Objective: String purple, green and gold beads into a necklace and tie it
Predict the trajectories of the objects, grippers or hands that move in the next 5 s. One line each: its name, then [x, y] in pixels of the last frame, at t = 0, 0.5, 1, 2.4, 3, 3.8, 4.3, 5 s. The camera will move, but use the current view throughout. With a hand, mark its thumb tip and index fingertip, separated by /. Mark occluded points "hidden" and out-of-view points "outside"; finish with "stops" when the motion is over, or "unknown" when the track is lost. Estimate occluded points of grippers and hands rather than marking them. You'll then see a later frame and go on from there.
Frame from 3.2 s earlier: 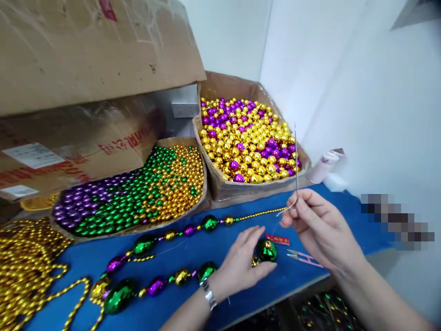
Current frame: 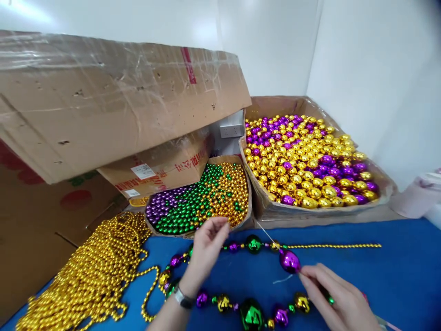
purple, green and gold bead necklace: [238, 305] [238, 305] [238, 305] [238, 305] [238, 305] [238, 305] [238, 305] [256, 240]
long beading needle: [274, 244] [289, 214] [311, 220] hidden [282, 253] [336, 246] [382, 305] outside
large purple bead: [289, 262] [296, 224] [318, 232] hidden [296, 272] [341, 257] [368, 308] [365, 305]
small green bead: hidden hidden hidden hidden [257, 228] [330, 233] hidden hidden
left hand: [228, 226]/[228, 223] [210, 208]/[210, 209] [188, 203]/[189, 203] [195, 206]/[195, 205] [255, 226]/[255, 222] [332, 231]/[330, 229] [377, 300]/[390, 307] [374, 285]/[370, 298]
right hand: [305, 287]/[301, 277] [308, 245]/[305, 242] [324, 254]/[320, 246] unknown

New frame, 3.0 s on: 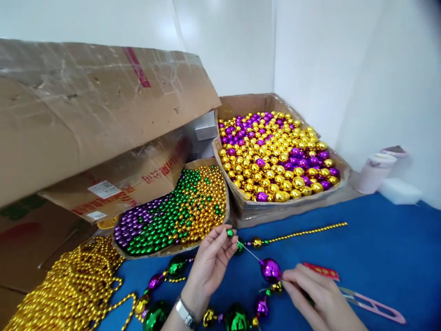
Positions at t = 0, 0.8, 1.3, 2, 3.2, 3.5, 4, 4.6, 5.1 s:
purple, green and gold bead necklace: [217, 314] [217, 314] [217, 314] [234, 244] [211, 260] [205, 262] stops
long beading needle: [254, 257] [306, 236] [347, 283] [425, 236] [425, 272] stops
large purple bead: [271, 270] [312, 245] [336, 288] [333, 286] [275, 281] [259, 279] [260, 280] [262, 282] [258, 289]
small green bead: [230, 234] [298, 225] hidden hidden hidden hidden hidden hidden hidden
left hand: [227, 232]/[229, 227] [299, 224]/[298, 221] [342, 279]/[353, 283] [339, 266]/[337, 279] [277, 238]/[276, 248] [280, 260]/[279, 270] [280, 265]/[283, 270] [277, 244]/[281, 253] [271, 242]/[278, 248]
right hand: [287, 287]/[282, 286] [325, 255]/[319, 256] [352, 291]/[341, 281] [414, 233]/[402, 238] [289, 250]/[273, 238] [269, 249]/[256, 237] [255, 221]/[240, 218] [240, 222]/[230, 216] [281, 254]/[282, 261]

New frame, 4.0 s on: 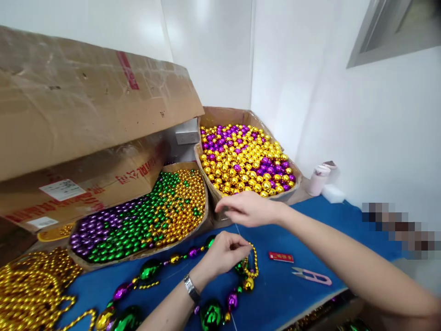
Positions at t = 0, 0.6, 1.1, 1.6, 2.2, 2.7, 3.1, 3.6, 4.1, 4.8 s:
purple, green and gold bead necklace: [183, 259] [184, 258] [183, 258] [184, 258] [184, 259] [185, 260] [200, 317] [188, 249] [187, 250] [184, 250]
large purple bead: [234, 263] [236, 262] [232, 269] [233, 266] [237, 259] [241, 264] [247, 254] [242, 255] [239, 255] [234, 258]
left hand: [250, 250]/[253, 255] [249, 231]/[251, 240] [244, 230]/[249, 236] [252, 233]/[252, 248] [255, 229]/[254, 241] [263, 231]/[259, 245] [265, 225]/[263, 234] [271, 251]/[270, 258] [252, 230]/[252, 243] [247, 241]/[260, 230]
right hand: [232, 214]/[219, 212] [220, 216]/[211, 212] [251, 240]/[252, 247] [255, 234]/[257, 241] [268, 212]/[257, 217] [272, 200]/[270, 208] [265, 155]/[275, 166] [191, 223]/[193, 226] [251, 224]/[247, 221] [249, 234]/[244, 245]

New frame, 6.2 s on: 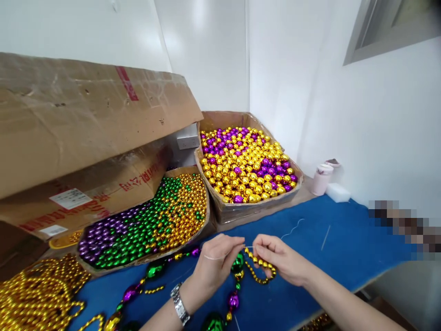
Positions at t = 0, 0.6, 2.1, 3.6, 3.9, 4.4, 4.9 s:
purple, green and gold bead necklace: [186, 254] [180, 258] [197, 302] [210, 293] [207, 293] [208, 300] [183, 262]
large purple bead: [228, 260] [227, 257] [214, 210] [231, 227] [233, 235] [237, 250] hidden
left hand: [242, 249]/[247, 242] [218, 242]/[223, 253] [206, 191]/[206, 203] [223, 218]/[225, 227] [237, 231]/[237, 242] [233, 227]/[232, 240] [242, 249]/[240, 262]
right hand: [254, 249]/[255, 258] [258, 252]/[258, 261] [234, 199]/[247, 201] [252, 242]/[252, 245] [255, 229]/[254, 231] [258, 239]/[253, 227] [248, 260]/[245, 264]

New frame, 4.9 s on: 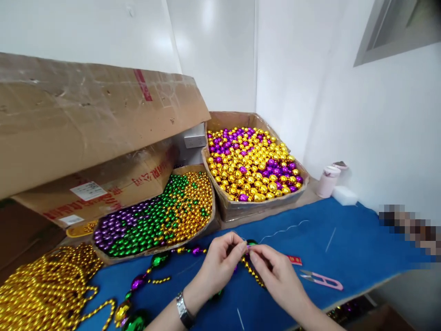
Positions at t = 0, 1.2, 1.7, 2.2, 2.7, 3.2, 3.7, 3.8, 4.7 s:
purple, green and gold bead necklace: [192, 253] [180, 253] [179, 252] [177, 253] [178, 253] [184, 253] [185, 250] stops
large purple bead: hidden [223, 276] [231, 276] [228, 273] [237, 270] [239, 285] [241, 281] stops
small green bead: hidden hidden [221, 275] [225, 272] [229, 270] [231, 285] [231, 282] [230, 282] [233, 278]
left hand: [247, 244]/[245, 256] [217, 270]/[217, 270] [214, 272]/[217, 278] [222, 274]/[225, 273] [191, 262]/[191, 266] [199, 267]/[200, 278] [225, 263]/[229, 268] [227, 262]/[229, 271] [226, 261]/[227, 272]
right hand: [253, 255]/[250, 259] [224, 263]/[224, 271] [222, 256]/[223, 258] [223, 258]/[225, 270] [250, 244]/[247, 255] [250, 263]/[252, 280] [224, 256]/[221, 259] [223, 251]/[219, 252] [227, 271]/[227, 281]

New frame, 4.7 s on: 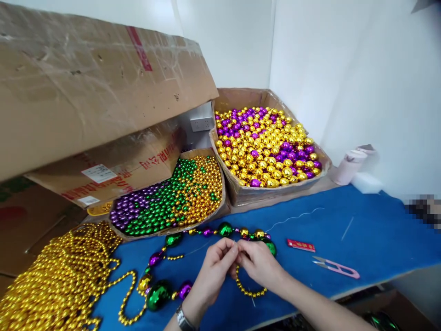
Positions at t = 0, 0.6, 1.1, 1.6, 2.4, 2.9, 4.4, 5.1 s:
purple, green and gold bead necklace: [198, 233] [196, 234] [199, 233] [199, 232] [206, 276] stops
large purple bead: [256, 263] [257, 262] [258, 262] [264, 262] [274, 264] [273, 268] [260, 287] [260, 289]
small green bead: [245, 261] [246, 259] [250, 262] [256, 266] [267, 263] [263, 264] [250, 267] [252, 267]
pink thread snips: [337, 268] [337, 268] [337, 268] [337, 268] [337, 268] hidden [261, 256] [263, 259]
left hand: [239, 245]/[239, 255] [227, 247]/[224, 260] [230, 247]/[227, 261] [237, 248]/[240, 258] [247, 257]/[248, 246] [266, 266]/[258, 251] [254, 275]/[254, 248] [257, 276]/[258, 248]
right hand: [238, 253]/[238, 262] [273, 232]/[269, 240] [275, 239]/[279, 250] [256, 259]/[252, 251] [250, 223]/[253, 240] [255, 201]/[255, 215] [262, 263]/[257, 265] [261, 263]/[257, 266]

